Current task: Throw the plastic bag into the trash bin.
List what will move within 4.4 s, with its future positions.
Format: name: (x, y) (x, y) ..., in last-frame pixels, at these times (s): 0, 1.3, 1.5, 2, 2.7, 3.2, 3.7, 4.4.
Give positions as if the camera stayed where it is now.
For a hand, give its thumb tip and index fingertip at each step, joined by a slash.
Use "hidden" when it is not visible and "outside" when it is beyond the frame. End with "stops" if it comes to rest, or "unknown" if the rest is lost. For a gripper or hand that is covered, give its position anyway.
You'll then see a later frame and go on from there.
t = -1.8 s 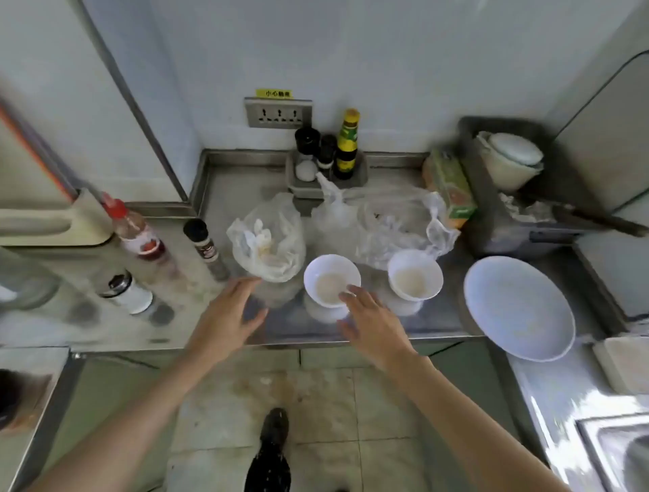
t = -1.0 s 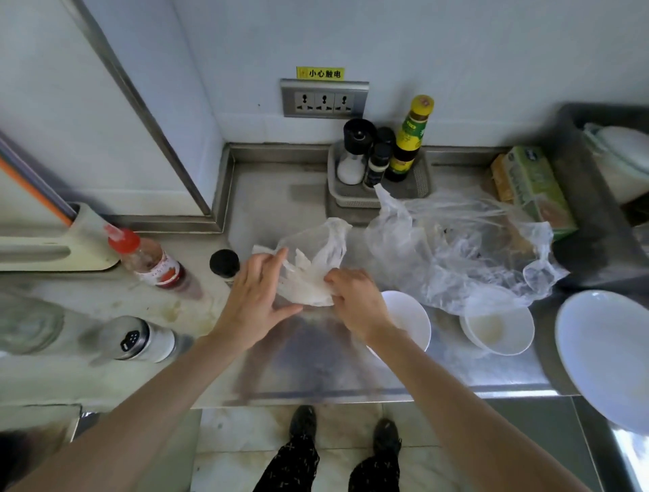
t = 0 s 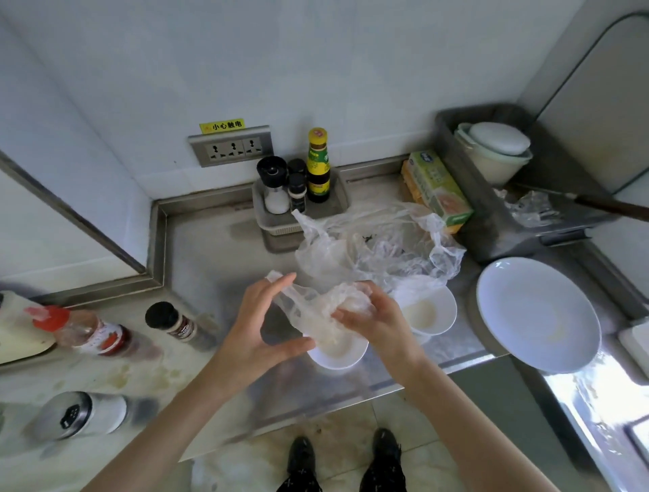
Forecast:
small crumpled plastic bag: (324, 309) (366, 228) (409, 218) outside hidden outside outside outside
large clear plastic bag: (380, 246) (408, 236) (461, 229) outside hidden outside outside outside
left hand: (316, 343)/(299, 277) (367, 246)/(361, 228) (415, 238)/(399, 208) outside unknown
right hand: (328, 315)/(339, 295) (370, 249)/(378, 235) (415, 245)/(423, 236) outside unknown

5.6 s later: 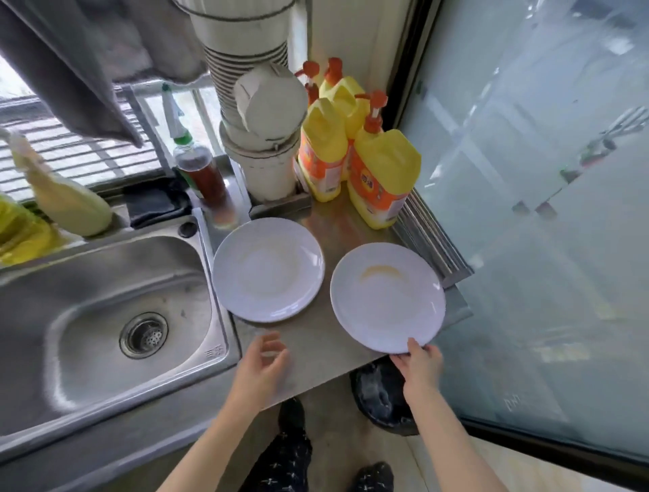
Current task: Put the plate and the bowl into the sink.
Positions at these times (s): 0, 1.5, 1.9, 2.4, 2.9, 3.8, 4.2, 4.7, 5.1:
white plate with curved stain: (387, 297) (252, 279) (165, 313) (111, 308) (125, 331) (67, 368) stops
white plate: (268, 270) (162, 346) (57, 397) outside outside (136, 327) (131, 336) (68, 366) (68, 366)
left hand: (286, 350)/(283, 337) (130, 383)/(97, 368) (22, 446)/outside outside outside outside outside outside outside
right hand: (407, 341)/(409, 339) (302, 293)/(303, 265) (210, 315)/(213, 285) (143, 320)/(157, 300) (149, 339)/(158, 328) (167, 320)/(173, 317) (157, 330)/(168, 328) (105, 353)/(103, 350) outside

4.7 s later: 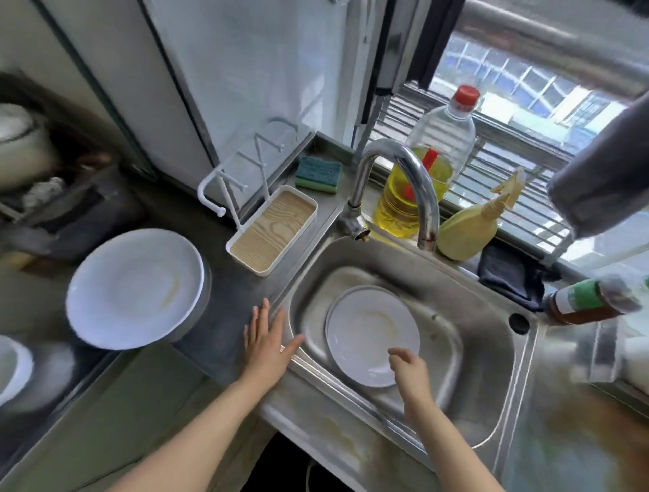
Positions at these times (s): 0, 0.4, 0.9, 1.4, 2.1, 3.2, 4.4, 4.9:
white plate with yellow smear: (135, 288) (135, 288) (135, 288) (162, 299) (395, 342) (370, 337) hidden (375, 335)
small white bowl: (12, 370) (12, 370) (12, 370) (12, 370) (12, 370) (12, 370) (11, 364) (104, 334)
left hand: (302, 331)/(283, 302) (170, 375)/(168, 364) (111, 388)/(86, 356) (100, 393)/(100, 371) (307, 349)/(288, 306) (301, 360)/(285, 320) outside outside
right hand: (390, 361)/(384, 352) (300, 336)/(291, 330) (185, 327)/(179, 323) (195, 334)/(198, 323) (412, 398)/(419, 389) (387, 365)/(382, 357) outside/(15, 367) (96, 357)/(108, 341)

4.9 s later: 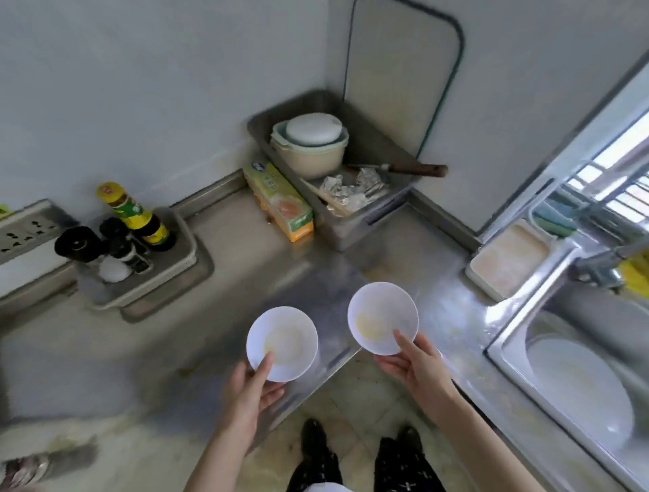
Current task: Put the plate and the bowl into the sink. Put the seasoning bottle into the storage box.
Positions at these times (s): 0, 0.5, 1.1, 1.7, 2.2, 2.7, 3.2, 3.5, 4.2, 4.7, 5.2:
small white bowl: (282, 344) (533, 333) (594, 383) hidden hidden hidden hidden hidden hidden hidden hidden
small white bowl: (382, 318) (610, 378) outside (602, 389) (589, 382) (586, 380) (586, 380) hidden hidden hidden hidden
black-capped spice bottle: (22, 472) (22, 472) (22, 472) (22, 472) (22, 472) (22, 472) (22, 472) (22, 472) (22, 472) (22, 472) outside
left hand: (273, 356)/(270, 354) (509, 337)/(499, 329) (578, 377)/(559, 367) (572, 391)/(557, 371) (540, 376)/(509, 351) (545, 362)/(524, 337) (386, 479)/(397, 475) outside outside outside outside
right hand: (392, 336)/(390, 325) (622, 400)/(606, 395) outside (622, 402)/(612, 396) (606, 396)/(611, 387) (629, 400)/(626, 398) (449, 403)/(448, 406) (292, 468)/(292, 476) outside outside/(40, 451) outside

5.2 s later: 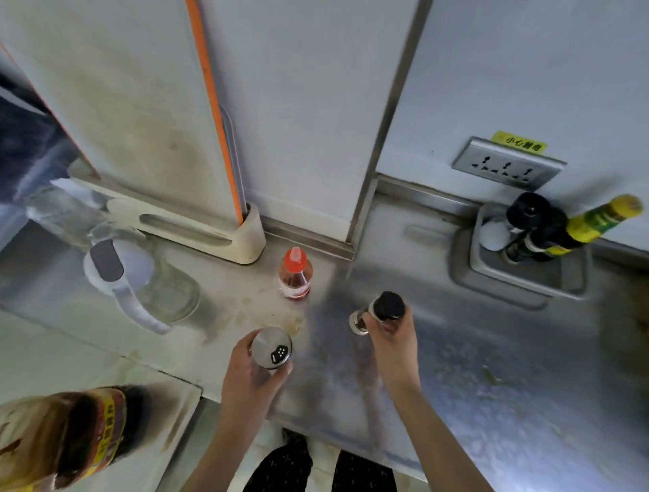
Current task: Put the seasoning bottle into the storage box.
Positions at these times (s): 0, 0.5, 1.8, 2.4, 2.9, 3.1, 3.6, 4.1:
metal-lidded seasoning shaker: (272, 350) (359, 331) (488, 259) (509, 237) (506, 243) stops
black-capped spice bottle: (379, 311) (512, 324) (537, 258) (544, 259) (535, 254) (534, 253) (531, 258) (531, 258)
left hand: (293, 366)/(273, 336) (384, 355)/(360, 317) (513, 274)/(484, 246) (527, 255)/(505, 228) (515, 261)/(500, 230) (518, 265)/(492, 230) (381, 356)/(375, 342) (202, 407)/(196, 395)
right hand: (364, 317)/(379, 303) (492, 324)/(509, 321) (518, 262)/(542, 253) (538, 261)/(559, 250) (528, 265)/(546, 253) (527, 270)/(543, 256) (430, 332)/(429, 326) (289, 313)/(309, 288)

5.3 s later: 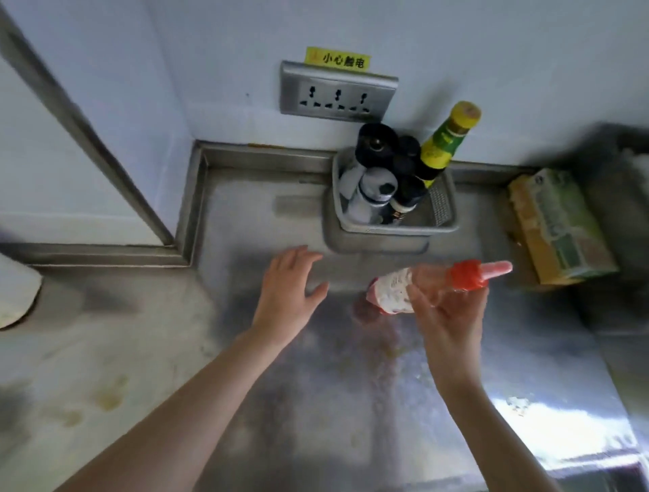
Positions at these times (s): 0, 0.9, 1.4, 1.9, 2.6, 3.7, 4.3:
red-capped sauce bottle: (431, 286) (436, 193) stops
large yellow-capped soy sauce bottle: outside outside outside outside outside (335, 331) (444, 232)
glass oil dispenser with white lid: outside outside outside outside outside (490, 366) (541, 256)
left hand: (327, 282)/(317, 262) (334, 272)/(311, 248) (231, 312)/(231, 302) outside unknown
right hand: (408, 289)/(443, 273) (417, 203)/(445, 177) (357, 284)/(350, 275) outside outside (604, 407)/(596, 446) (637, 262)/(603, 274)

